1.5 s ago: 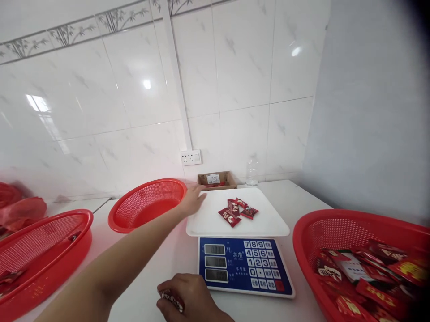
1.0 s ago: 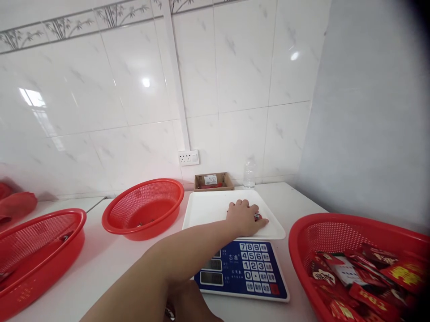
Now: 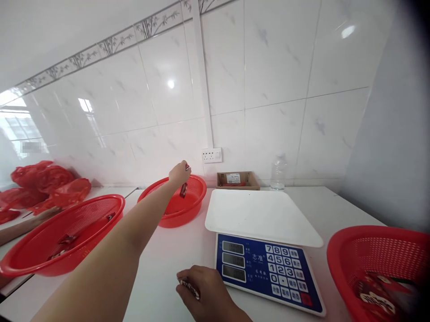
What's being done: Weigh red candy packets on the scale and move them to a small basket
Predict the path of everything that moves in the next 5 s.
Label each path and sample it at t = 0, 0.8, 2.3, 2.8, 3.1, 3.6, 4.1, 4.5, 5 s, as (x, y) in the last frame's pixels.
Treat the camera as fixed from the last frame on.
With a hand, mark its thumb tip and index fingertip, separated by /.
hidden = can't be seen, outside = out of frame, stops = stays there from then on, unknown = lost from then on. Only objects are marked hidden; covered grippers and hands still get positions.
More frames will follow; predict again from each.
bunch of red candy packets: (185, 182) hidden (176, 211) stops
dark red candy packet: (189, 288) (203, 261) (242, 206) stops
orange-red candy packet: hidden hidden hidden hidden outside (426, 237) (275, 201) (278, 212) (261, 215)
left hand: (190, 168)/(189, 169) (192, 186)/(195, 190) (234, 291)/(240, 311) unknown
right hand: (180, 287)/(175, 283) (194, 257)/(191, 252) outside/(344, 285) (399, 316)/(371, 297) outside/(418, 260) (388, 236)/(402, 233) (267, 201)/(267, 197) (271, 210)/(268, 197) (260, 216)/(253, 208)

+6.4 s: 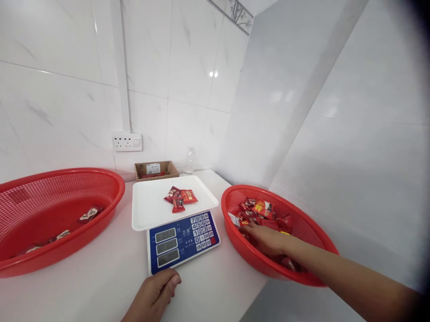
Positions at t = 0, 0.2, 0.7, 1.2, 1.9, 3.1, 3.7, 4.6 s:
dark red candy packet: hidden hidden hidden hidden (258, 200) (196, 180) (192, 185) hidden
left hand: (179, 275)/(179, 291) (179, 276)/(178, 292) (179, 276)/(178, 293) (179, 277)/(178, 293) (181, 278)/(178, 295) (179, 282)/(182, 292) (179, 284)/(184, 291) (179, 287)/(184, 290)
right hand: (255, 249)/(239, 234) (256, 223)/(250, 222) (263, 218)/(253, 213) unknown

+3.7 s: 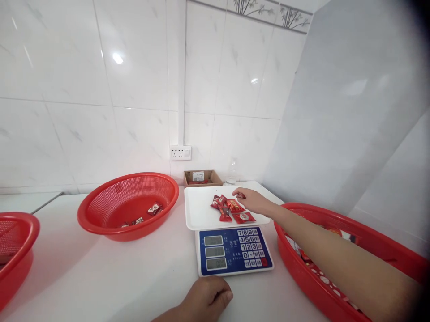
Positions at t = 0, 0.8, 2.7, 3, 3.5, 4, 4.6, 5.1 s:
dark red candy packet: (240, 195) hidden hidden hidden (241, 195) (244, 198) (224, 199) (206, 223)
right hand: (240, 200)/(232, 195) (233, 203)/(220, 194) (223, 208)/(214, 210) (247, 205)/(240, 206) (238, 197)/(235, 194) (239, 204)/(240, 200) (221, 201)/(219, 196) (209, 212)/(206, 203)

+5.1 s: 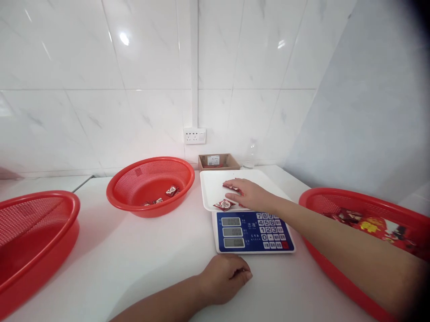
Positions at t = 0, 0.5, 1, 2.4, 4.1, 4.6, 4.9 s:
red candy packet with white circle: (265, 201) (265, 201) hidden (283, 190) hidden hidden (217, 253)
dark red candy packet: (224, 205) (224, 206) (240, 185) hidden hidden hidden hidden
left hand: (249, 274)/(252, 279) (249, 274)/(252, 279) (250, 275)/(253, 279) (249, 274)/(253, 279) (249, 278)/(252, 279) (249, 276)/(252, 279) outside
right hand: (227, 194)/(223, 185) (225, 213)/(226, 207) (244, 187)/(237, 181) (284, 194)/(280, 196) unknown

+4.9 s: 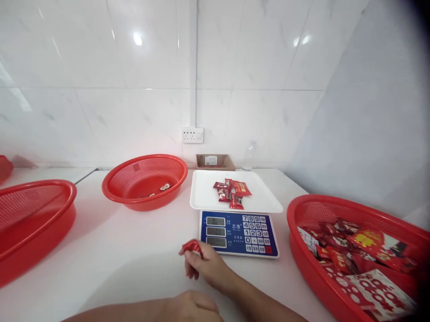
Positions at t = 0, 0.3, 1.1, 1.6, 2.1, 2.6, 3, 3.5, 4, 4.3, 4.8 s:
red candy packet with white circle: (192, 248) (185, 259) (183, 266) (186, 263) (185, 262) (193, 251) (190, 269) (187, 250) (190, 251) (192, 251) (190, 272)
left hand: outside (248, 217)/(246, 187) (256, 192)/(247, 184) (249, 190)/(246, 183) (252, 199)/(249, 188) (241, 188)/(238, 178) (189, 255)/(185, 257) (187, 234)/(179, 251) (190, 238)/(184, 256) (193, 233)/(185, 254) (193, 250)/(188, 253)
right hand: (182, 251)/(179, 254) (179, 270)/(172, 271) (180, 278)/(173, 276) (181, 273)/(176, 271) (180, 273)/(173, 271) (184, 264)/(180, 255) (179, 274)/(172, 275) (191, 248)/(185, 274) (192, 249)/(191, 275) (192, 249)/(191, 276) (183, 284)/(179, 296)

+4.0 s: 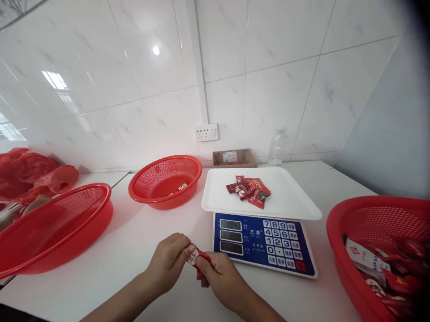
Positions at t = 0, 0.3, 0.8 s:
red candy packet with white circle: (196, 256) (197, 257) (199, 277)
left hand: (195, 242)/(190, 260) (197, 239)/(190, 258) (199, 255)/(194, 258)
right hand: (195, 255)/(198, 281) (195, 255)/(197, 283) (191, 288)/(187, 300)

